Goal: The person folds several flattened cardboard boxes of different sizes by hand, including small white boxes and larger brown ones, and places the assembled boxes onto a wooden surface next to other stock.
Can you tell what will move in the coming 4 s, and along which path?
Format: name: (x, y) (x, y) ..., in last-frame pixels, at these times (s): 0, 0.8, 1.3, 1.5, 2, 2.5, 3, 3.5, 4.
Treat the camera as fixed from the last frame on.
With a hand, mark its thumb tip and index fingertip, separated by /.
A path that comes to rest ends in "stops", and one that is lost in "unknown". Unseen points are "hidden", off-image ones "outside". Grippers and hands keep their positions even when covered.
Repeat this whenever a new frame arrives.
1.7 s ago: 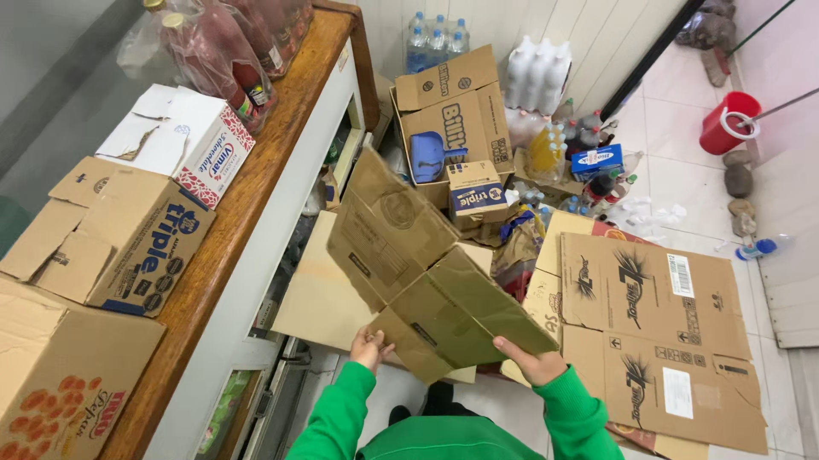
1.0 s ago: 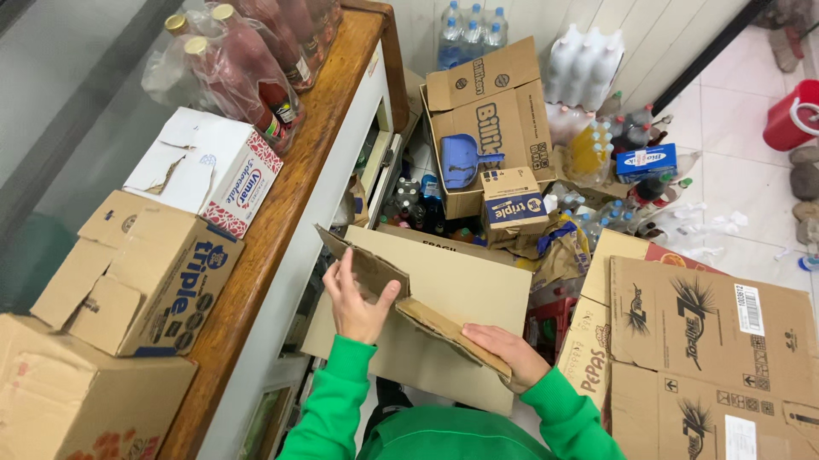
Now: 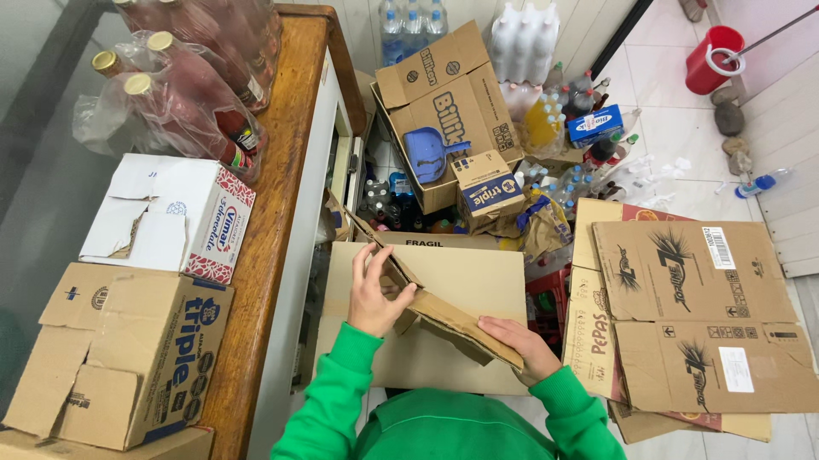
small brown cardboard box marked 20: (429, 304) (426, 310) (438, 315) (439, 312) (465, 302) (465, 313) (467, 313) (467, 303) (464, 303)
left hand: (412, 287)/(393, 249) (402, 299)/(405, 273) (396, 307)/(419, 278) (393, 307)/(405, 275) (381, 331)/(394, 295) (392, 337)/(406, 286) (419, 275)/(425, 254) (415, 242)/(413, 239) (409, 239)/(402, 237)
right hand: (500, 350)/(479, 325) (454, 342)/(445, 310) (471, 347)/(467, 333) (479, 342)/(491, 344) (543, 303)/(551, 305) (540, 294)/(538, 275) (542, 294)/(543, 276) (506, 413)/(505, 362) (505, 376)/(520, 378)

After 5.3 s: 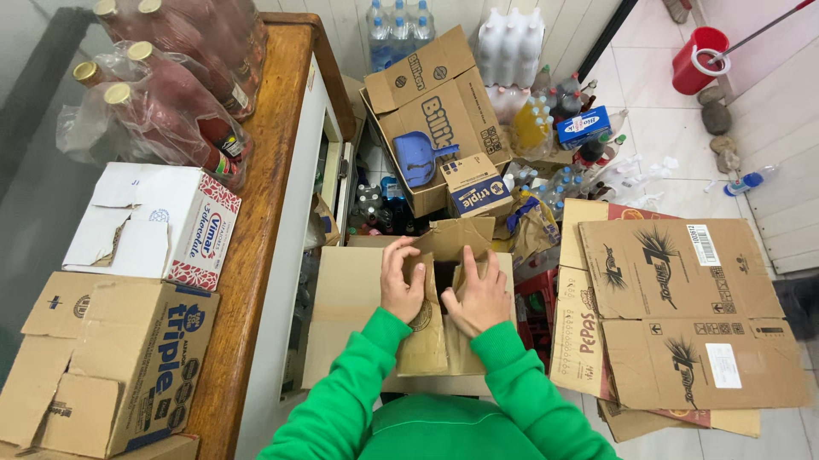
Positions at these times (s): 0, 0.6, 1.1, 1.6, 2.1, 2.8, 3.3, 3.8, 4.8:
small brown cardboard box marked 20: (443, 304) (444, 311) (450, 315) (460, 327) (452, 313) (449, 319) (449, 318) (443, 323) (441, 318)
left hand: (421, 261)/(418, 255) (423, 263)/(413, 240) (416, 267)/(414, 264) (427, 282)/(446, 264) (445, 287)/(437, 238) (417, 269)/(426, 268) (413, 279)/(425, 277) (427, 327)/(441, 301) (397, 284)/(383, 264)
right hand: (447, 295)/(469, 249) (442, 297)/(472, 275) (468, 304)/(488, 264) (482, 300)/(499, 268) (462, 298)/(483, 268) (480, 299)/(487, 276) (490, 297)/(493, 277) (456, 288)/(480, 271) (495, 283)/(493, 279)

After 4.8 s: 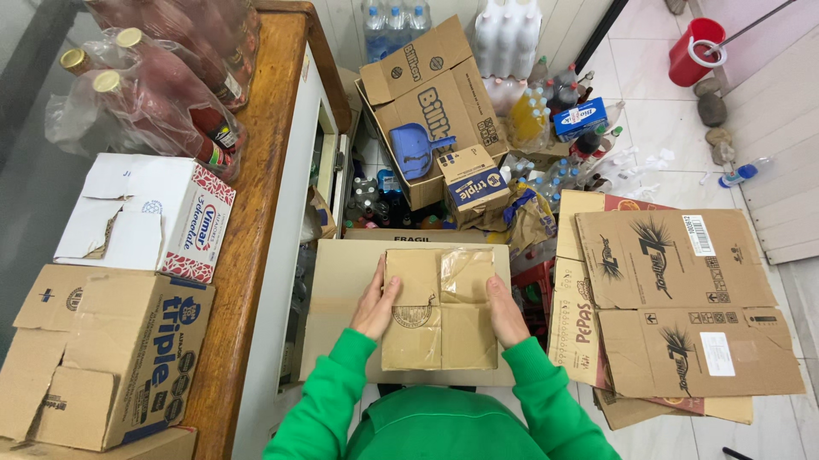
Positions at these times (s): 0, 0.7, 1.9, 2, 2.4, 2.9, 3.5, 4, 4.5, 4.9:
small brown cardboard box marked 20: (439, 309) (441, 263) (433, 305) (433, 305) (439, 295) (439, 292) (445, 295) stops
left hand: (395, 275)/(381, 255) (361, 285)/(371, 264) (392, 256)/(407, 238) (391, 256)/(406, 238) (402, 257)/(412, 237) (423, 278)/(421, 252) (425, 282)/(424, 228) (439, 284)/(440, 269) (428, 296)/(442, 277) (428, 302)/(431, 282)
right hand: (493, 273)/(491, 270) (460, 329)/(488, 275) (480, 367)/(485, 367) (476, 373)/(481, 370) (459, 321)/(473, 295) (450, 289)/(465, 251) (455, 284)/(460, 248) (466, 283)/(476, 259) (466, 285)/(477, 259) (445, 285)/(475, 251)

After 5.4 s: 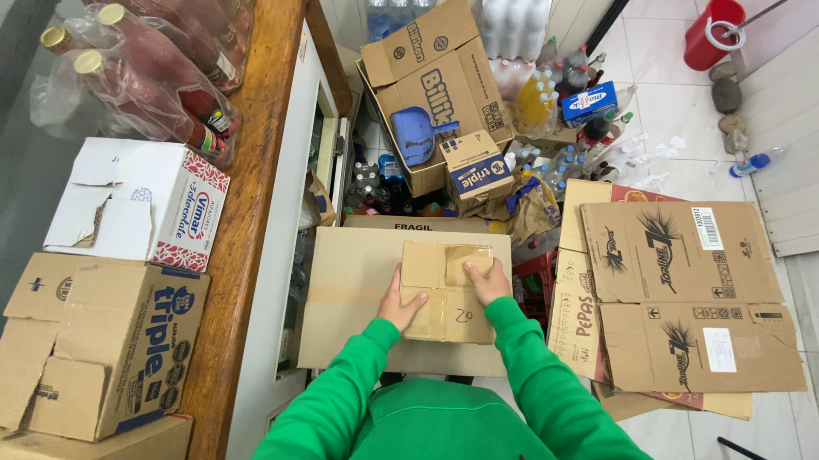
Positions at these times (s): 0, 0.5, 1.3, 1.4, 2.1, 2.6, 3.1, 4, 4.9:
small brown cardboard box marked 20: (447, 293) (443, 283) (408, 264) (401, 266) (93, 159) (33, 155) (38, 152) (12, 154) hidden
left hand: (428, 293)/(399, 259) (393, 281)/(397, 271) (359, 316)/(353, 293) (355, 329)/(344, 303) (183, 303)/(93, 300) (109, 248)/(12, 239) (136, 247)/(30, 236) (396, 326)/(386, 303) (648, 459)/(646, 429)
right hand: (465, 260)/(489, 254) (491, 279)/(473, 285) (473, 269)/(461, 259) (468, 252)/(452, 249) (243, 135)/(219, 111) (157, 109)/(133, 91) (167, 116)/(167, 114) (375, 254)/(373, 259) outside

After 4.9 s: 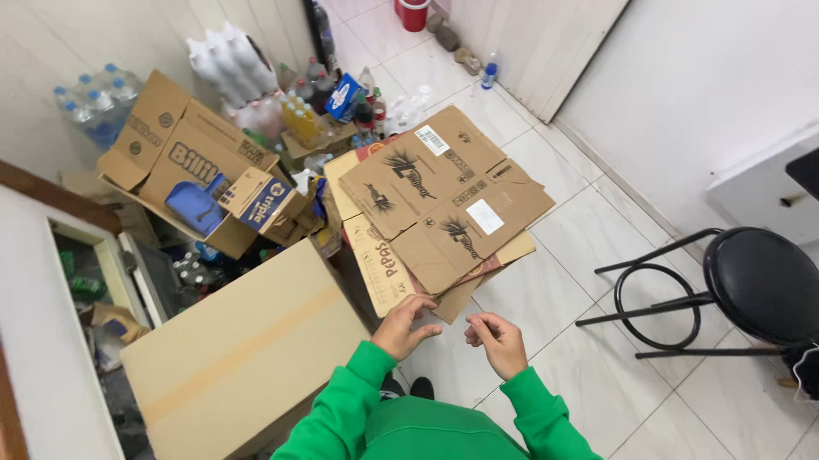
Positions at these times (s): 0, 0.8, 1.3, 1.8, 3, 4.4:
brown cardboard box with black jaguar logos: (445, 201) (447, 201) (451, 191) (455, 194) (461, 173) (188, 404)
left hand: (442, 329)/(436, 308) (416, 260)/(405, 257) (409, 262)/(387, 262) (408, 263)/(396, 270) (414, 226)/(394, 227) (131, 421)/(77, 420)
right hand: (473, 320)/(466, 323) (515, 233)/(508, 238) (525, 192)/(526, 181) (523, 187)/(529, 181) (531, 165)/(528, 170) (328, 288)/(330, 235)

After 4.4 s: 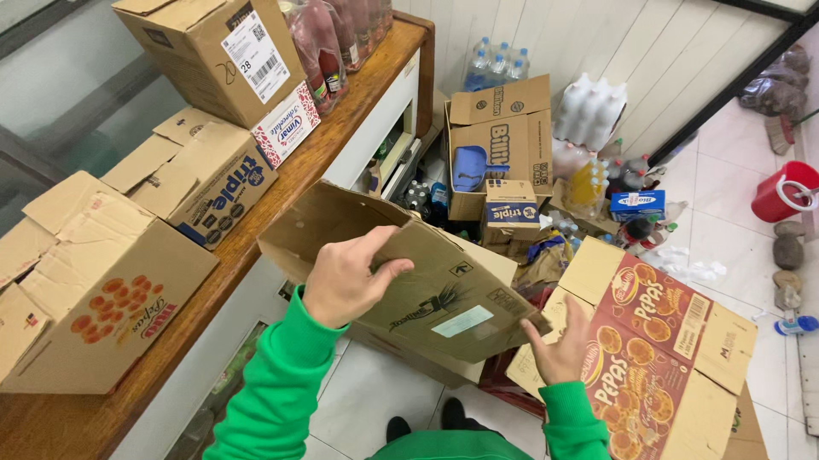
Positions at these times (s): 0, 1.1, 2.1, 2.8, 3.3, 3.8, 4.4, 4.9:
brown cardboard box with black jaguar logos: (409, 281) (422, 220) (425, 231) (432, 218) (423, 226) (415, 220) (437, 229) (436, 251)
left hand: (409, 263)/(393, 232) (398, 259)/(408, 259) (367, 304)/(322, 264) (360, 226)/(353, 202) (350, 193)/(365, 194) (353, 217)/(359, 176) (360, 235)/(365, 234) (374, 222)/(383, 214)
right hand: (526, 319)/(570, 293) (422, 297)/(444, 278) (518, 181)/(497, 171) (470, 277)/(502, 247) (443, 299)/(488, 263) (436, 296)/(469, 257) (502, 274)/(538, 233) (492, 272)/(518, 259)

